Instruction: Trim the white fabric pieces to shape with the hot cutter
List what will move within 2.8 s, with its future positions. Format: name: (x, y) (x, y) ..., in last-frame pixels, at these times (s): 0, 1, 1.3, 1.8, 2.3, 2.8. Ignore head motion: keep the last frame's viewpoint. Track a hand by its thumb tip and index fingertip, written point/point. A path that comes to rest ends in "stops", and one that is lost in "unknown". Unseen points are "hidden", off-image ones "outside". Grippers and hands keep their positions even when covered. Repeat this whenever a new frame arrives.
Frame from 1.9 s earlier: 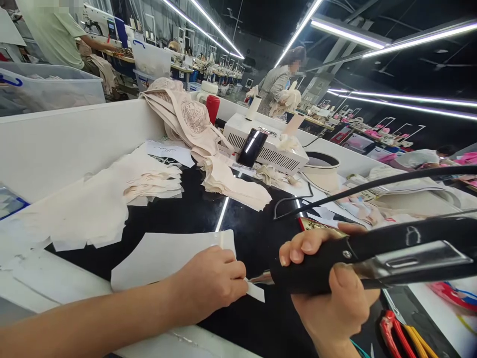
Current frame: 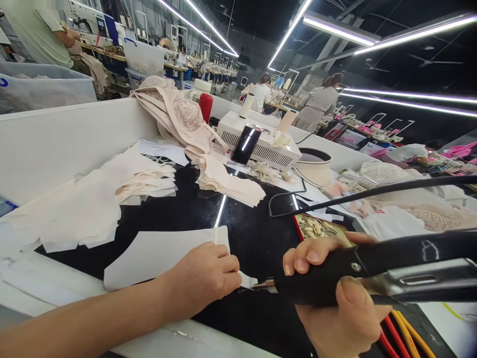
black hot cutter: (380, 271) (383, 244) (359, 239) (347, 233) (332, 229) (355, 232)
white fabric piece: (166, 258) (202, 274) (198, 287) (190, 288) stops
left hand: (229, 270)/(225, 287) (212, 278)/(210, 291) (226, 277)/(233, 265) (224, 287)/(233, 267) (225, 288)/(245, 266) (225, 281)/(230, 270)
right hand: (343, 269)/(353, 240) (334, 239)/(344, 219) (319, 236)/(329, 216) (303, 234)/(316, 213) (292, 234)/(296, 212) (314, 232)/(324, 211)

